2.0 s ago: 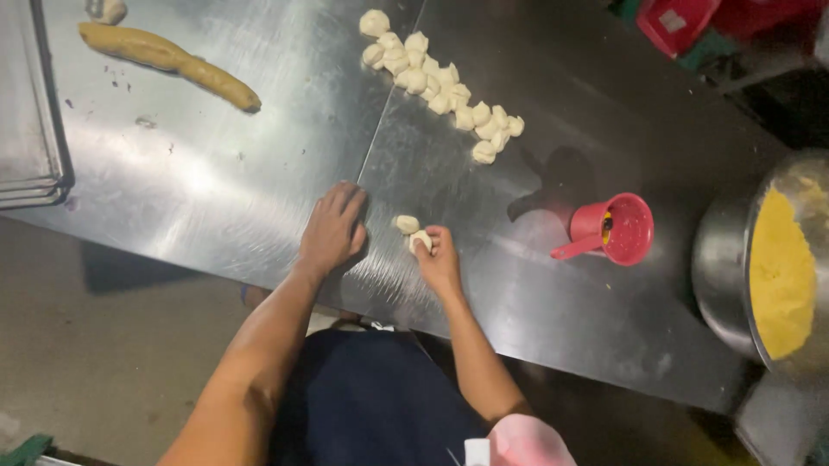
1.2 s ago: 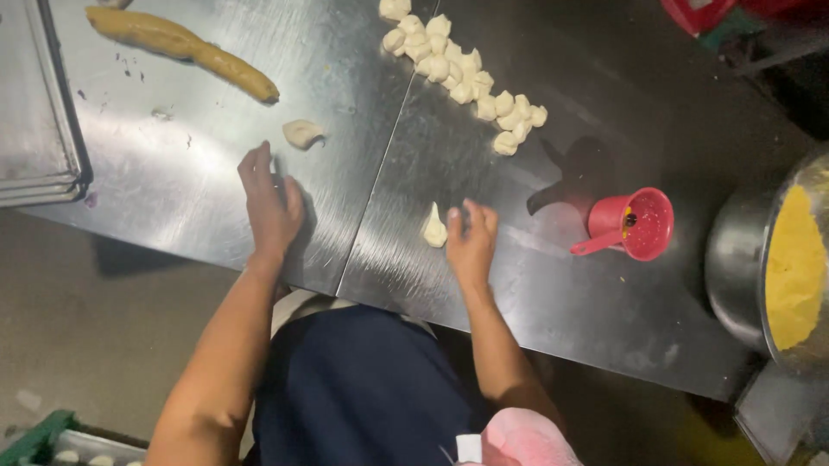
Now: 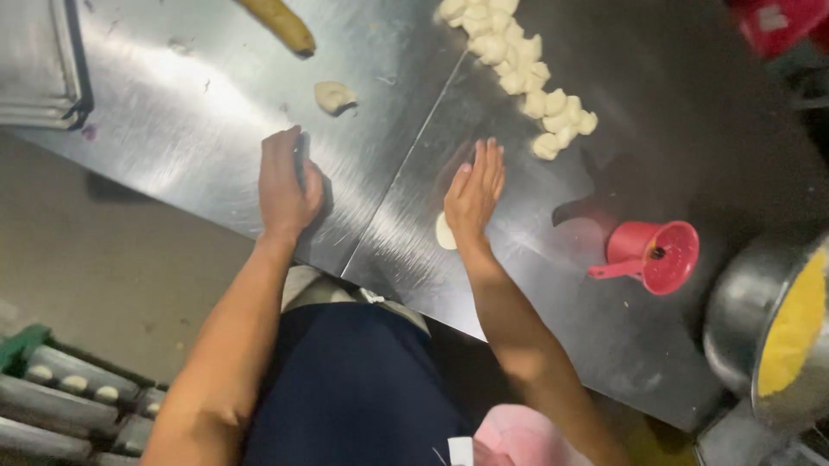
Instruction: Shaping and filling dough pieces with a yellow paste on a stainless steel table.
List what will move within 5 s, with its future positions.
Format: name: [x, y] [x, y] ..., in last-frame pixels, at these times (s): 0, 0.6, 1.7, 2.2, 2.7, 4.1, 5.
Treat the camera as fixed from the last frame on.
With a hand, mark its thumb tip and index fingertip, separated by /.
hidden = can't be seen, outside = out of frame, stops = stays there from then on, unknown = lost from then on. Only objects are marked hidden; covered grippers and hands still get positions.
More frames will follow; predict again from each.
white dough piece: [446, 230] [457, 209] [463, 182] [463, 182] [463, 182] [474, 193] [453, 190]
thick yellow paste log: [276, 18] [276, 18] outside outside outside outside outside
small dab of yellow paste: hidden hidden hidden hidden [483, 187] [477, 184] [456, 184]
left hand: [306, 163]/[296, 129] [306, 156]/[295, 123] [243, 170]/[253, 147] [246, 173]/[260, 155] [262, 173]/[273, 157] [477, 187]/[484, 178] [166, 30]/outside
right hand: [462, 167]/[477, 142] [472, 128]/[482, 100] [294, 7]/outside [328, 11]/outside [473, 190]/[490, 177] [487, 188]/[492, 181] outside

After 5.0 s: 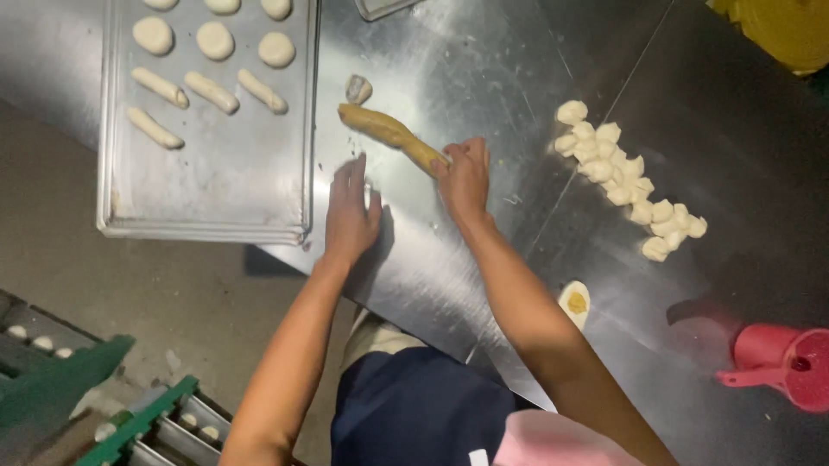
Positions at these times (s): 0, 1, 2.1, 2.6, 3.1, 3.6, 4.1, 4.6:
thick yellow paste log: [395, 136] [441, 253] [464, 253] stops
left hand: [375, 199]/[362, 157] [444, 282]/[448, 237] [572, 286]/[582, 274] [573, 298]/[574, 284] [565, 322]/[570, 315] [564, 312]/[566, 299] [565, 300]/[563, 290] [567, 305]/[569, 302]
right hand: [434, 162]/[449, 145] [467, 279]/[482, 249] [588, 287]/[594, 273] [573, 301]/[583, 286] [584, 321]/[586, 311] [589, 317]/[597, 300] [582, 307]/[594, 301] [578, 312]/[585, 310]

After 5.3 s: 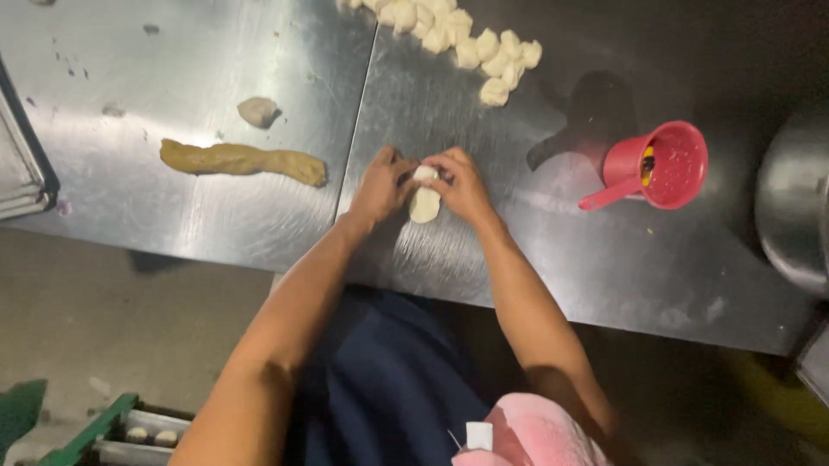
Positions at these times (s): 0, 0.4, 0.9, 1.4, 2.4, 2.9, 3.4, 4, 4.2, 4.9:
white dough piece: [425, 195] [429, 207] [429, 213] [430, 204] [438, 182] [432, 194] [433, 206] [438, 244] [440, 256] [443, 195]
left hand: [421, 185]/[418, 167] [419, 198]/[415, 181] [419, 203]/[421, 184] [420, 206]/[419, 187] [426, 191]/[427, 173] [420, 196]/[421, 176] [422, 204]/[422, 185] [382, 244]/[380, 217] [315, 303]/[320, 290] [262, 420]/[261, 403]
right hand: [423, 188]/[427, 168] [426, 198]/[433, 182] [425, 202]/[432, 187] [424, 206]/[432, 191] [434, 189]/[438, 174] [429, 194]/[432, 179] [430, 203]/[434, 188] [420, 191]/[432, 156] [441, 256]/[451, 222] [456, 154]/[469, 121]

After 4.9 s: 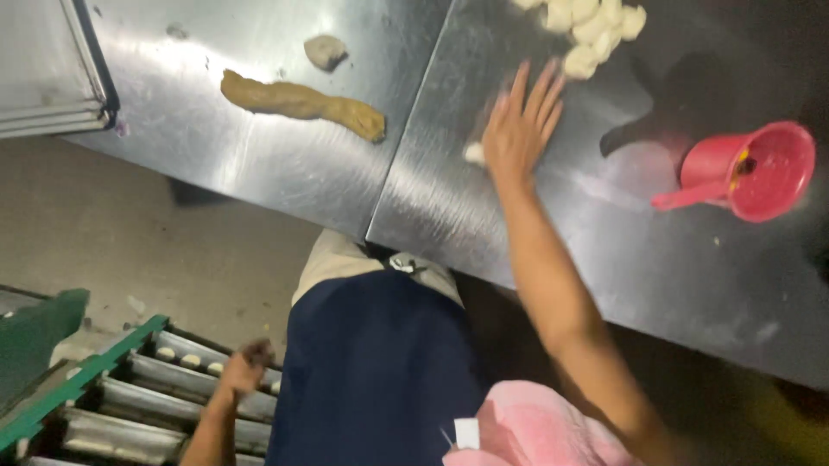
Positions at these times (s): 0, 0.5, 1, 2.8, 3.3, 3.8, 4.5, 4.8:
white dough piece: [477, 154] [455, 223] [451, 190] outside stops
white dough piece: [579, 62] [579, 62] [579, 62] [579, 62] [534, 94] [471, 172] [425, 159] [403, 153]
left hand: [265, 354]/[266, 338] [254, 327]/[254, 313] [209, 287]/[205, 276] [137, 255]/[137, 250] unknown
right hand: [501, 105]/[522, 70] [449, 250]/[471, 217] [447, 196]/[436, 177] [397, 226]/[410, 211] [519, 96]/[527, 102] [453, 161]/[461, 149] [425, 121]/[437, 95] [439, 116]/[444, 97]

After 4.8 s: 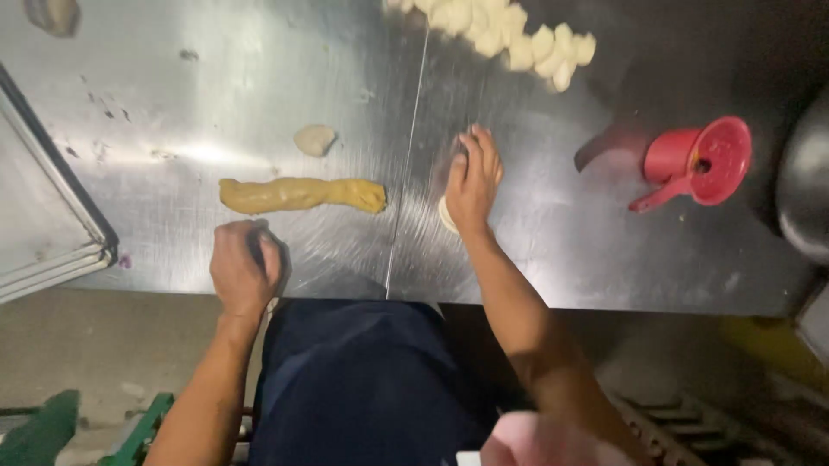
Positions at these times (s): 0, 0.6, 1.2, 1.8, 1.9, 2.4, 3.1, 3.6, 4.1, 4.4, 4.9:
white dough piece: [447, 212] [448, 234] [456, 218] [466, 212] [466, 212] [466, 212] [466, 212] [466, 212] [466, 212] [466, 212] [455, 202]
thick yellow paste log: [303, 194] [303, 194] [303, 194] [303, 194] [303, 194] [296, 240] [318, 222] [325, 204] stops
small dab of yellow paste: hidden hidden hidden hidden hidden hidden [419, 214] [460, 180] [452, 171] [454, 176] hidden
left hand: [262, 228]/[254, 216] [261, 237]/[255, 222] [263, 235]/[257, 220] [266, 230]/[262, 217] [269, 232]/[265, 219] [355, 274]/[375, 243] [357, 234]/[368, 210] [335, 244]/[338, 216] [329, 243]/[328, 217] [426, 225]/[428, 204] [438, 169]/[440, 155]
right hand: [462, 158]/[464, 138] [460, 179]/[472, 152] [465, 132]/[470, 107] [401, 185]/[407, 152] [372, 222]/[387, 178] [374, 257]/[376, 234] [420, 226]/[421, 217] [454, 190]/[463, 171] [453, 180]/[455, 168] [475, 178]/[486, 150] [450, 175]/[458, 162]

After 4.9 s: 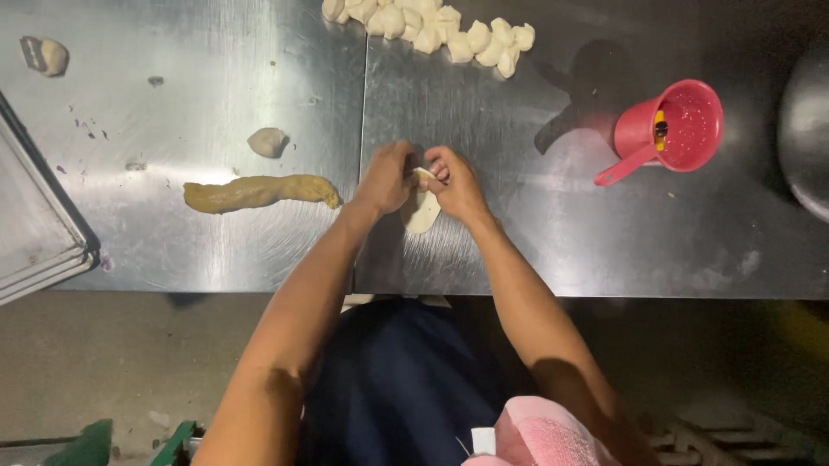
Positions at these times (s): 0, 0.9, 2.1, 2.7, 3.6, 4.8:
left hand: [410, 176]/[410, 163] [407, 236]/[421, 207] [406, 197]/[402, 190] [414, 186]/[397, 179] [421, 186]/[419, 164] [419, 208]/[416, 188]
right hand: [422, 181]/[428, 168] [436, 216]/[439, 204] [431, 198]/[443, 198] [423, 181]/[442, 172] [425, 182]/[434, 167] [422, 201]/[426, 186]

